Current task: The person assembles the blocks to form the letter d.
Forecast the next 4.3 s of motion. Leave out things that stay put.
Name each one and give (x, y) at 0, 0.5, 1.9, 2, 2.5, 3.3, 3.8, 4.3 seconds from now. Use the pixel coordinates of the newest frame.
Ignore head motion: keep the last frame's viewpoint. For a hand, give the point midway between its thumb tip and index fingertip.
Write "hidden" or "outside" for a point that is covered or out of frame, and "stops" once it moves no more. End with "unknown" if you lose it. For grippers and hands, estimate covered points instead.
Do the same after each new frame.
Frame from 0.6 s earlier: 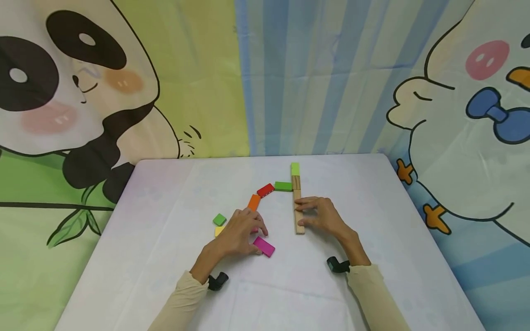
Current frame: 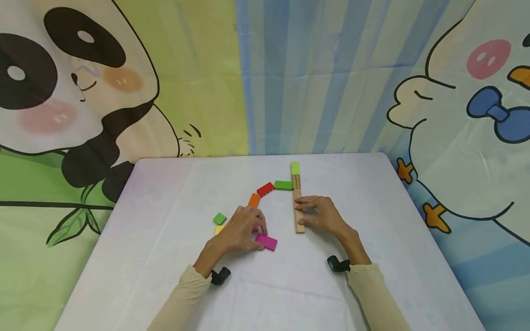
magenta rectangular block: (267, 242) (267, 238) (268, 235) (268, 235) (269, 235) (275, 234) stops
left hand: (263, 243) (264, 239) (254, 228) (256, 230) (262, 237) (269, 236) (250, 226) (254, 229)

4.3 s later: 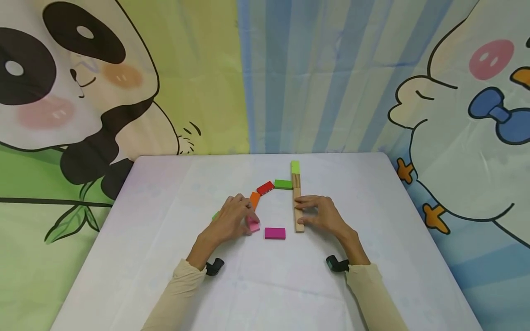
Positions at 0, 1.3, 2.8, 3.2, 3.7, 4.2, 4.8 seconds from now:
left hand: (253, 228) (248, 208) (250, 202) (250, 202) (249, 202) (251, 202) (245, 214)

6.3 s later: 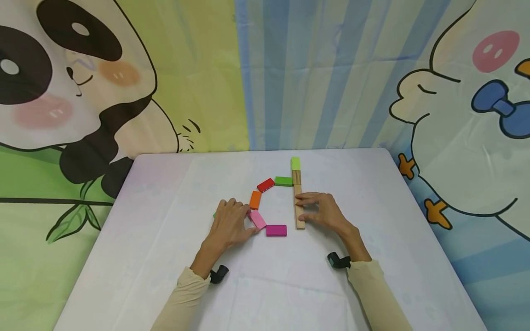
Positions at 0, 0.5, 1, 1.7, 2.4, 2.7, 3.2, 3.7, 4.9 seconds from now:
small green square block: (214, 214) (214, 214) (214, 214) (219, 216) (243, 209) (275, 217) (292, 226) (293, 229) (292, 231)
left hand: (250, 223) (250, 221) (215, 217) (213, 217) (238, 212) (269, 220) (287, 228) stops

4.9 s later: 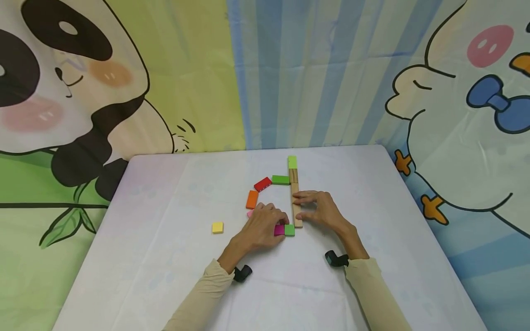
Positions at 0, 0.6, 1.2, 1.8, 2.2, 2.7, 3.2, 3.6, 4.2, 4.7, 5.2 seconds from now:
small yellow square block: (218, 227) (218, 227) (218, 227) (218, 227) (218, 228) (259, 261) (298, 259) (303, 250) (302, 241) (302, 236) (301, 234)
left hand: (283, 230) (285, 232) (282, 228) (215, 226) (214, 232) (256, 263) (294, 264) (300, 255) (300, 243) (299, 239) (299, 237)

